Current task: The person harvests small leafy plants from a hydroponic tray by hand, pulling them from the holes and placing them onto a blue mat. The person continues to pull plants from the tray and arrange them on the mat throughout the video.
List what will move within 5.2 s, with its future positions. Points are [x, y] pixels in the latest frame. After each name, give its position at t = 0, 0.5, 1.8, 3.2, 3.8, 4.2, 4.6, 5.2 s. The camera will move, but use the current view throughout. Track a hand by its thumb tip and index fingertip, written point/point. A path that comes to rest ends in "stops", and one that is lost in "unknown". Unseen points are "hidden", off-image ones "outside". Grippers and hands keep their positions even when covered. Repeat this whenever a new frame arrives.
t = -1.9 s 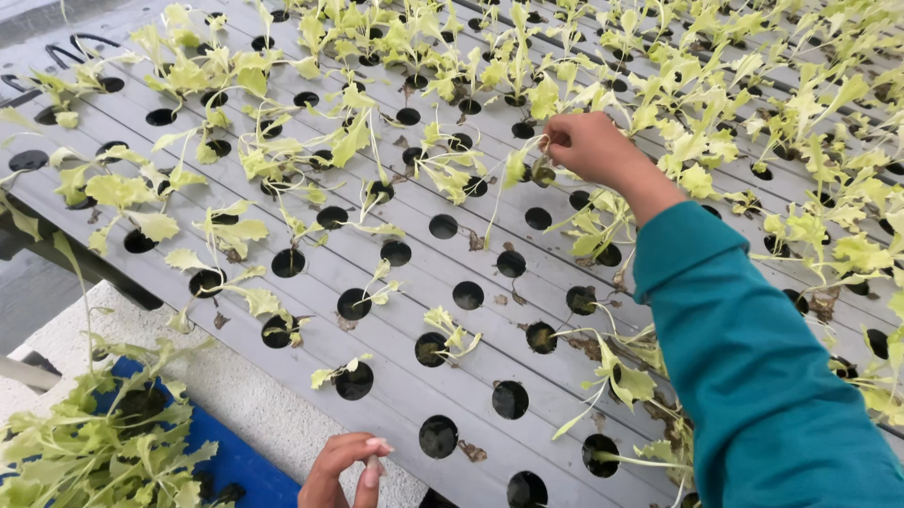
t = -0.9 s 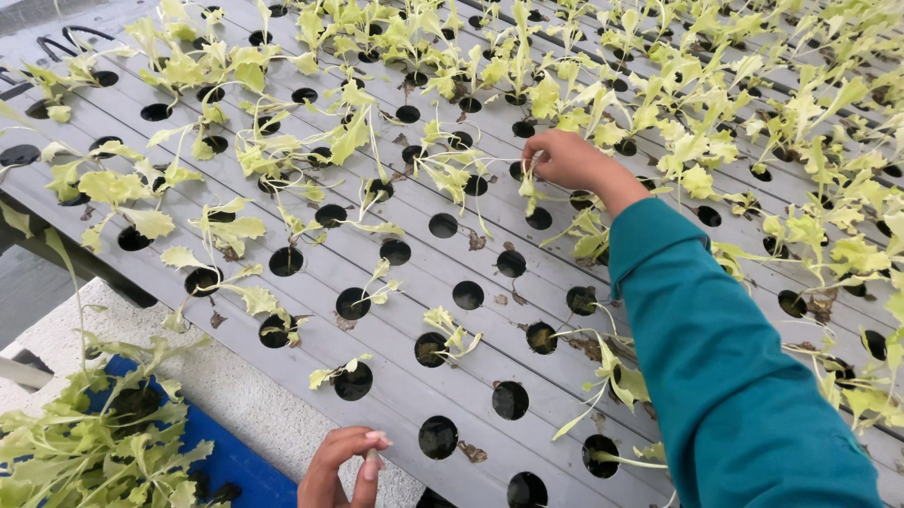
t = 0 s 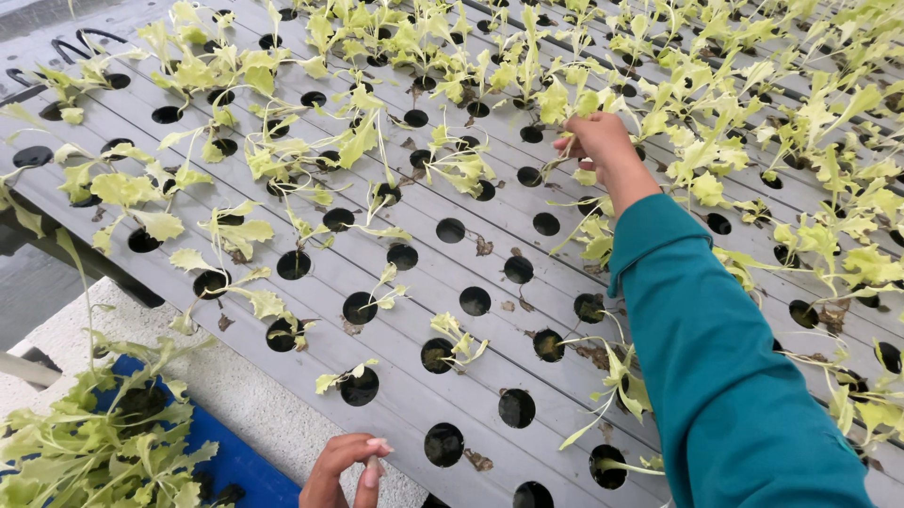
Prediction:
thin-stemmed lettuce seedling: [562, 147] [541, 120] [538, 150] [538, 150] [538, 150] hidden hidden hidden
lettuce seedling with dark root plug: hidden hidden [646, 227] [667, 216] [706, 224] [655, 230] [523, 289] [473, 322]
left hand: [369, 466]/[381, 452] [360, 473]/[372, 457] [373, 492]/[382, 476] [386, 483]/[396, 468] [416, 483]/[427, 465] [568, 423]/[565, 382] [523, 322]/[509, 303] [467, 374]/[476, 357]
right hand: [569, 132]/[579, 135] [528, 125]/[548, 103] [638, 239]/[639, 241] [671, 220]/[672, 222] [718, 220]/[714, 228] [688, 226]/[685, 227] [544, 295]/[543, 290] [490, 310]/[486, 319]

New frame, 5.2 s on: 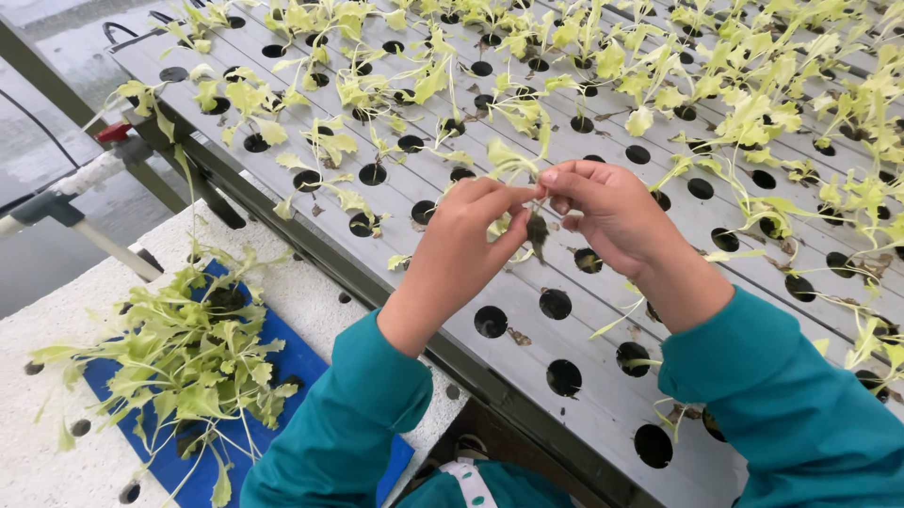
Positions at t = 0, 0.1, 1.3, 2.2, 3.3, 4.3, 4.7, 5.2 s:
lettuce seedling with dark root plug: [534, 186] [528, 174] [520, 168] [528, 172] [350, 209] [233, 301] [248, 314] [202, 287]
left hand: [527, 221]/[537, 206] [520, 226]/[532, 208] [502, 227]/[506, 220] [483, 256]/[484, 254] [374, 455]/[341, 433] [338, 462]/[307, 444] [326, 461]/[305, 443] [342, 428]/[332, 409]
right hand: [548, 184]/[543, 196] [546, 183]/[542, 194] [521, 177]/[525, 182] [536, 176]/[539, 179] [379, 219]/[382, 216] [253, 320]/[261, 322] [262, 337]/[263, 333] [223, 301]/[232, 303]

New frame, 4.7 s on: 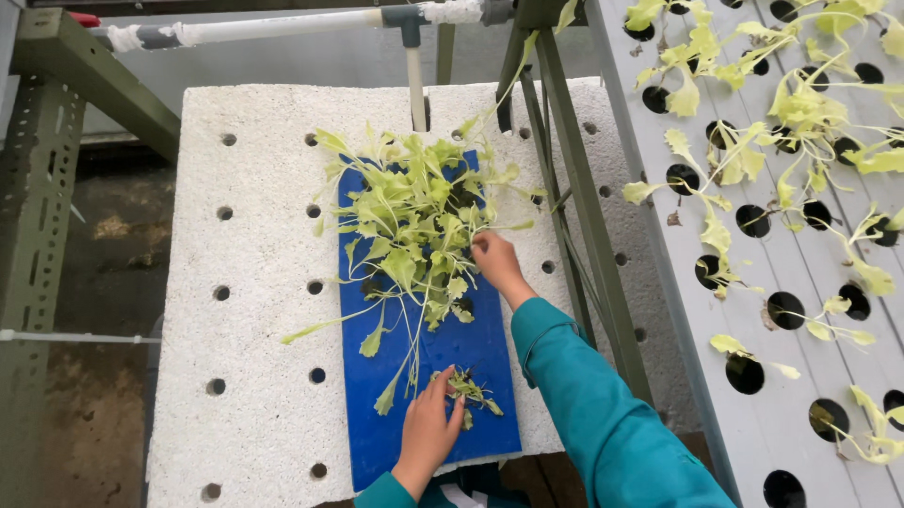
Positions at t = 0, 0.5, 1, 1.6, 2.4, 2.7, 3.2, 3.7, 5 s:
lettuce seedling with dark root plug: [477, 226] [496, 199] hidden hidden hidden hidden hidden hidden hidden
left hand: [464, 406]/[455, 375] [504, 403]/[503, 376] [584, 413]/[589, 387] [747, 495]/[757, 466] [744, 479]/[752, 448] [738, 479]/[741, 444] [726, 465]/[731, 434] [771, 468]/[779, 436] outside
right hand: [474, 254]/[474, 249] [504, 225]/[503, 228] outside outside outside outside outside outside outside

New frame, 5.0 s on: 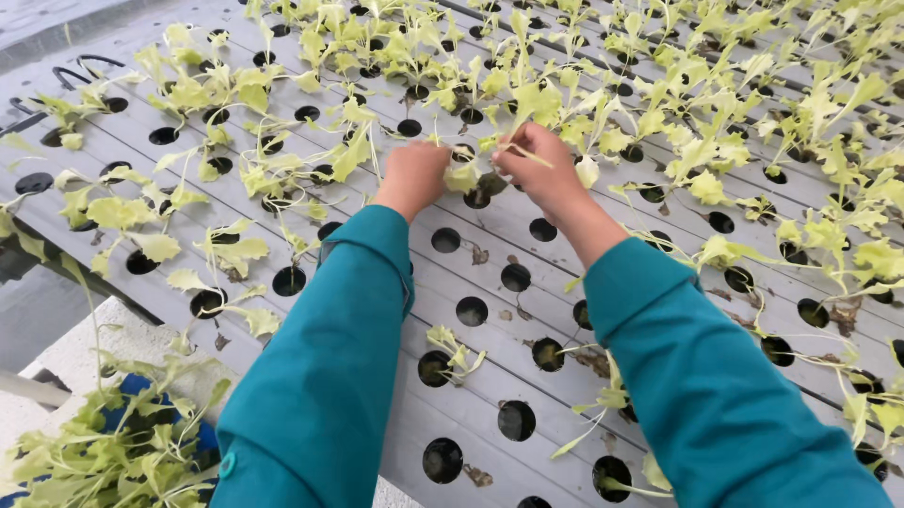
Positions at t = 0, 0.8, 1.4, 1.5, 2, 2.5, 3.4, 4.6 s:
small lettuce seedling: [506, 143] [491, 153] [481, 165] [481, 165] [481, 165] [481, 165] [481, 165] hidden
leafy lettuce seedling: [452, 167] [402, 127] [407, 124] [420, 141] [420, 141] [420, 141] [420, 141] hidden
large long-leaved lettuce seedling: hidden [638, 243] [638, 243] [638, 243] [638, 243] [720, 272] [762, 245] [523, 313]
left hand: [440, 187]/[443, 173] [404, 148]/[397, 143] [409, 146]/[397, 122] [404, 143]/[391, 116] [464, 144]/[451, 102] [572, 312]/[563, 286] [671, 288]/[669, 245] [534, 273]/[517, 282]
right hand: [494, 165]/[502, 157] [489, 180]/[484, 172] [511, 199]/[526, 181] [558, 188]/[568, 179] [683, 287]/[688, 246] [710, 272]/[702, 274] [692, 242]/[695, 249] [566, 290]/[539, 286]

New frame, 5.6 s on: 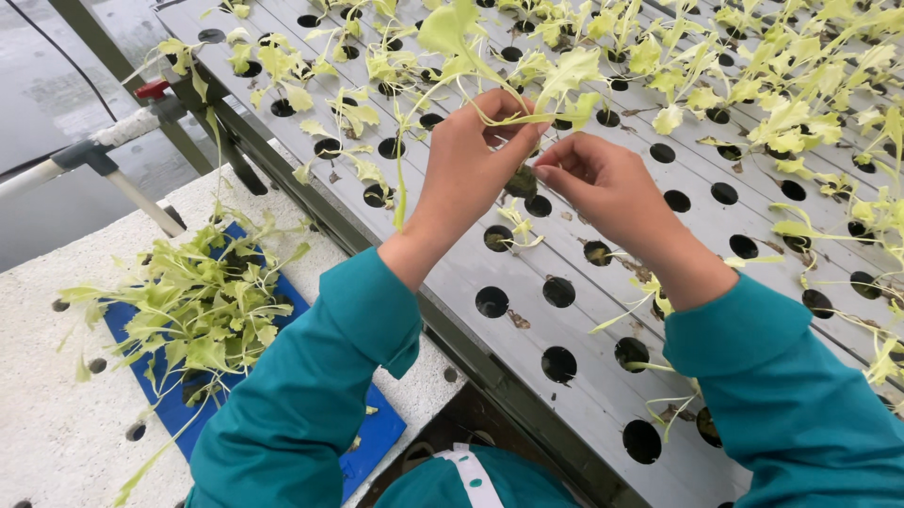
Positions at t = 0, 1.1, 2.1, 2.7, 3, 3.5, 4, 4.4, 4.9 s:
large long-leaved lettuce seedling: [516, 113] [363, 154] [90, 337] [102, 374] [100, 378] [102, 353] [132, 356] [155, 343] hidden
left hand: [544, 131]/[534, 136] [374, 160]/[365, 177] [137, 334]/[120, 323] [140, 379]/[126, 372] [143, 385]/[131, 380] [138, 351]/[124, 355] [169, 356]/[157, 356] [210, 361]/[198, 362] [226, 232]/[219, 219]
right hand: [541, 177]/[544, 184] [428, 215]/[430, 221] [309, 387]/[311, 387] [351, 402]/[331, 406] [356, 426]/[326, 413] [362, 435]/[339, 426] [350, 416]/[335, 419] [327, 412]/[336, 407] [210, 172]/[200, 150]

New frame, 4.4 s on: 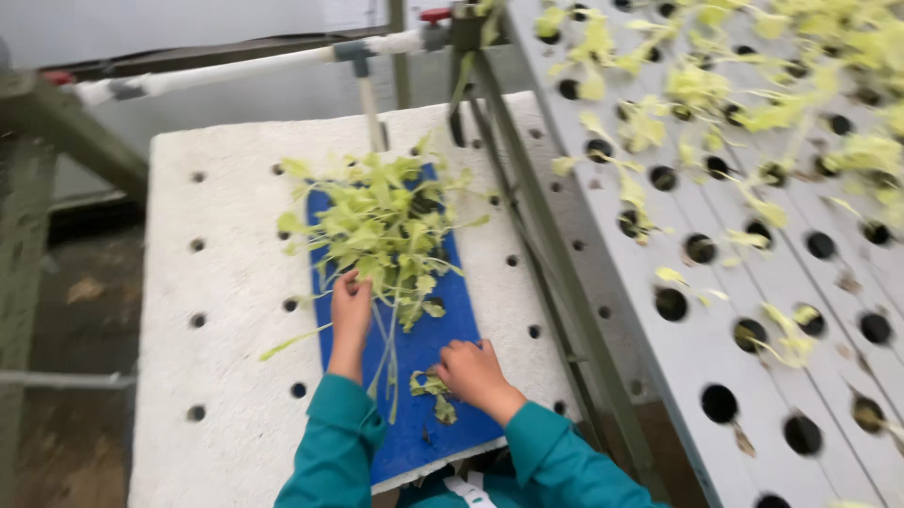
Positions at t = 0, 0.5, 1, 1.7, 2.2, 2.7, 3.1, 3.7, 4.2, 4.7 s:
left hand: [370, 285]/[358, 279] [497, 204]/[493, 187] [838, 393]/[851, 369] [849, 435]/[852, 421] [881, 420]/[871, 423] outside/[903, 440] [887, 423]/[871, 417] outside outside outside
right hand: [442, 380]/[450, 380] [578, 165]/[578, 138] outside outside outside outside outside outside outside outside

